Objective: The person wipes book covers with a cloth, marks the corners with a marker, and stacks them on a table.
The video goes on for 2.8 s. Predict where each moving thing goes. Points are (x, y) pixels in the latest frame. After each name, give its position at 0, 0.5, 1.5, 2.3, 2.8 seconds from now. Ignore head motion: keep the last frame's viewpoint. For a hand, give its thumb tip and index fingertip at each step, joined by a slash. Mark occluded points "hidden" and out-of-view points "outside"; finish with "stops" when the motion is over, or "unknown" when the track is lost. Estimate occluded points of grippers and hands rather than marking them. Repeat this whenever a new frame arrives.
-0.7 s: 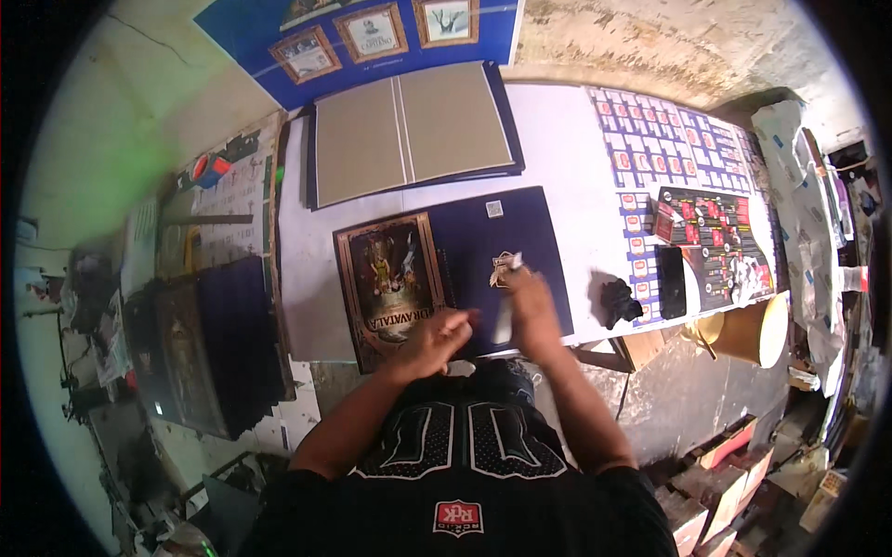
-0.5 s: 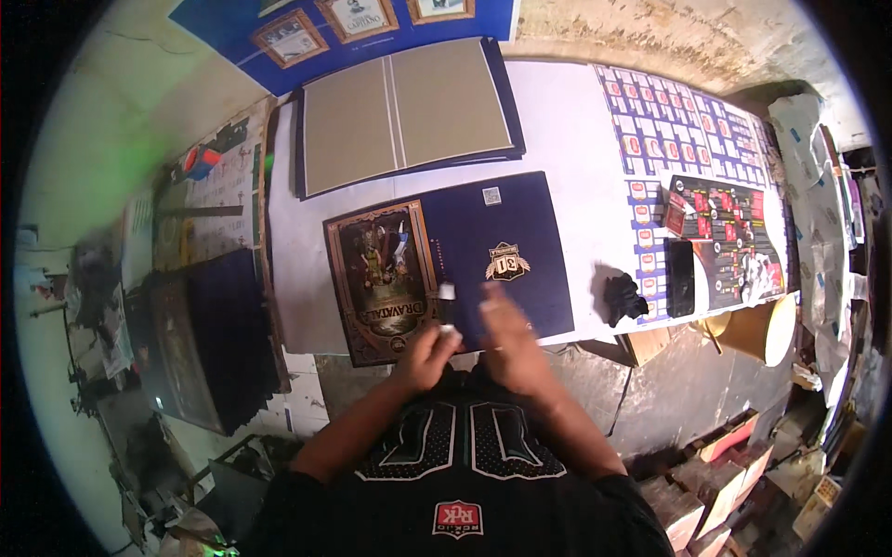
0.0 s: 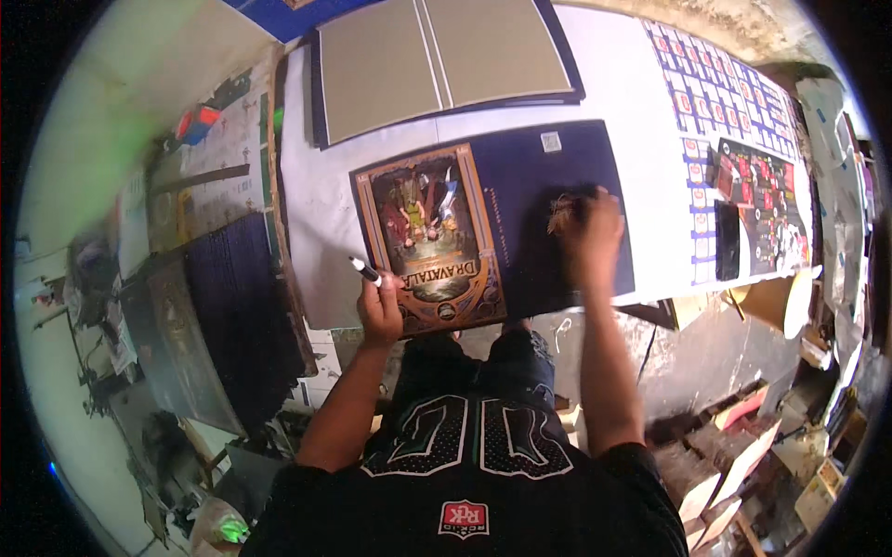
black cloth: (585, 216) (587, 185) (586, 125) hidden hidden
right hand: (563, 220)/(582, 200) (456, 314)/(462, 279) (563, 133)/(583, 119) (538, 177)/(555, 147) (397, 206)/(389, 170)

